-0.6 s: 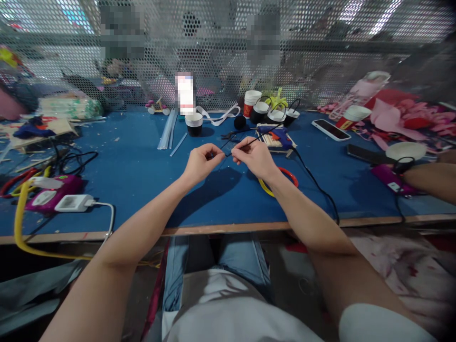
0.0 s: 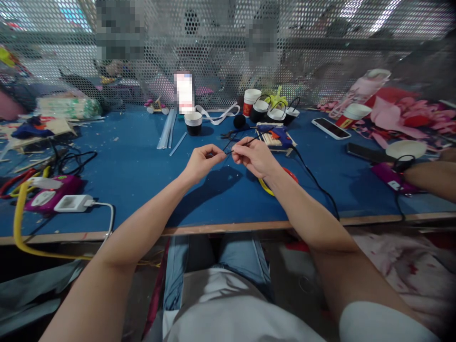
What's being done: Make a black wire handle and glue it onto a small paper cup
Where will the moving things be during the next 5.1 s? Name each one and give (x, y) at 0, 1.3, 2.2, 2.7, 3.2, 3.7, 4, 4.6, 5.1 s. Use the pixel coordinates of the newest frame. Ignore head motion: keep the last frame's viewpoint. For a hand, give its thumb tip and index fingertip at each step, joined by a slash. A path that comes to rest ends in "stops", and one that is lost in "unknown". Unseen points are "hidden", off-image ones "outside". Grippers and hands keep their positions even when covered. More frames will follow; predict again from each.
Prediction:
thin black wire: (246, 143) (247, 143) (247, 144) (249, 143) (245, 144) (240, 144) (238, 145) (235, 148) (229, 160)
left hand: (227, 155)/(222, 158) (226, 159)/(225, 161) (221, 159)/(223, 163) (229, 152)/(226, 160) (235, 160)/(228, 166) (235, 161)/(229, 168) (235, 163)/(228, 170) (230, 162)/(226, 166) (228, 159)/(233, 158)

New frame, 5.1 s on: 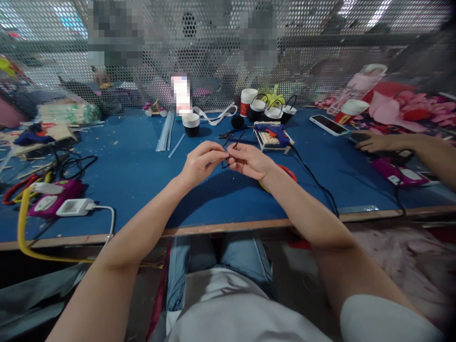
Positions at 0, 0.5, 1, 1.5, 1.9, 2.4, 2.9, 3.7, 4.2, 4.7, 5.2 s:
thin black wire: (226, 160) (228, 160) (227, 156) (222, 150) (221, 151) (204, 138) (205, 152) (208, 153) (210, 152) (204, 150) (202, 145)
scissors with red and yellow handles: (279, 172) (279, 172) (279, 172) (279, 172) (279, 172) (279, 172) (279, 172) (270, 180) (263, 182) (228, 187) (221, 188)
left hand: (224, 159)/(229, 158) (224, 163)/(232, 161) (223, 160)/(227, 157) (219, 151)/(219, 148) (219, 152)/(219, 151) (195, 133)/(194, 133) (199, 138)/(198, 138) (203, 142)/(204, 141) (201, 141)/(203, 140) (197, 139)/(200, 139) (196, 140)/(199, 140)
right hand: (227, 150)/(229, 152) (226, 153)/(227, 155) (227, 149)/(226, 156) (225, 154)/(225, 153) (224, 155)/(224, 155) (226, 161)/(225, 159) (237, 164)/(238, 166) (269, 184)/(269, 176) (260, 177)/(248, 177) (245, 166)/(220, 183) (230, 168)/(212, 184)

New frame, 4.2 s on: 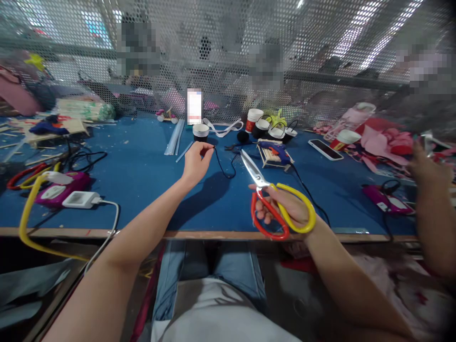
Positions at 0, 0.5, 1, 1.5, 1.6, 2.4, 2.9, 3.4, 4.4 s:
thin black wire: (219, 161) (214, 158) (213, 154) (213, 154) (214, 159) (214, 166) (230, 170) (226, 176) (229, 165)
scissors with red and yellow handles: (268, 194) (237, 195) (230, 195) (230, 192) (229, 191) (233, 184) (251, 181) stops
left hand: (211, 150)/(213, 149) (208, 148)/(211, 149) (208, 148)/(210, 149) (210, 150)/(213, 151) (212, 151)/(215, 152) (214, 154)/(216, 155) (224, 159)/(223, 159) (225, 165)/(227, 166) (226, 165)/(227, 165)
right hand: (264, 189)/(252, 188) (253, 177)/(227, 191) (238, 177)/(219, 191) (232, 176)/(218, 187) (231, 174)/(218, 185) (229, 170)/(222, 183) (248, 181)/(252, 174) (231, 155)/(228, 167) (231, 166)/(231, 167)

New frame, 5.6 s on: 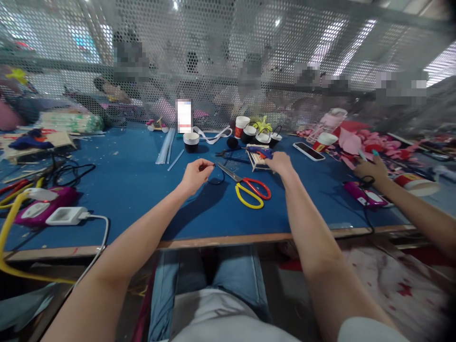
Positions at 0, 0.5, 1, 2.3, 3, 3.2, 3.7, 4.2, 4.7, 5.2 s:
blue hot glue gun: (264, 151) (268, 143) (253, 149) (238, 162) (238, 162) (238, 163) (250, 146) (255, 148) (260, 149) (260, 149)
right hand: (266, 157)/(270, 154) (269, 155)/(277, 148) (245, 160)/(245, 160) (234, 175)/(239, 181) (233, 175)/(243, 184) (234, 176)/(243, 183) (248, 159)/(252, 165) unknown

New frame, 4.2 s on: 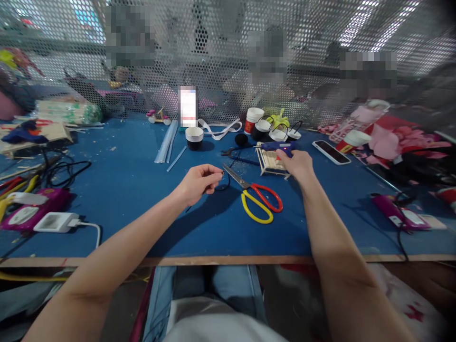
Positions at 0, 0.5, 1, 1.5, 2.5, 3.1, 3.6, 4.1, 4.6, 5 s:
left hand: (224, 176)/(220, 176) (226, 182)/(220, 182) (224, 181)/(219, 180) (225, 184)/(222, 185) (223, 189)/(225, 191) (223, 190)/(225, 192) (224, 187)/(225, 188) (222, 187)/(224, 185) (225, 188)/(222, 192) (223, 188)/(221, 191)

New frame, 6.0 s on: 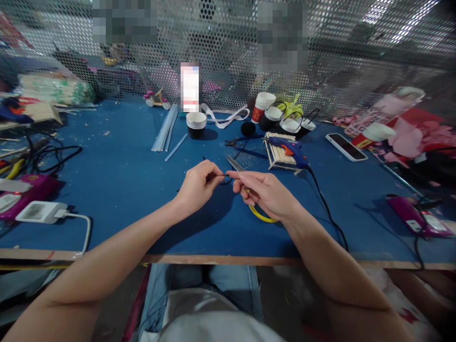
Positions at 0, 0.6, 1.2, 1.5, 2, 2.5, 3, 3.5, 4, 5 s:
left hand: (222, 176)/(220, 181) (218, 171)/(215, 173) (222, 174)/(217, 176) (224, 177)/(221, 179) (226, 182)/(221, 186) (223, 181)/(222, 188) (225, 183)/(223, 190) (224, 180)/(223, 186) stops
right hand: (239, 175)/(227, 178) (240, 193)/(246, 210) (238, 178)/(240, 194) (240, 161)/(234, 177) (228, 175)/(237, 189) (228, 177)/(230, 181) (227, 173)/(235, 190) (234, 168)/(234, 182) (228, 176)/(233, 182) (234, 167)/(234, 179)

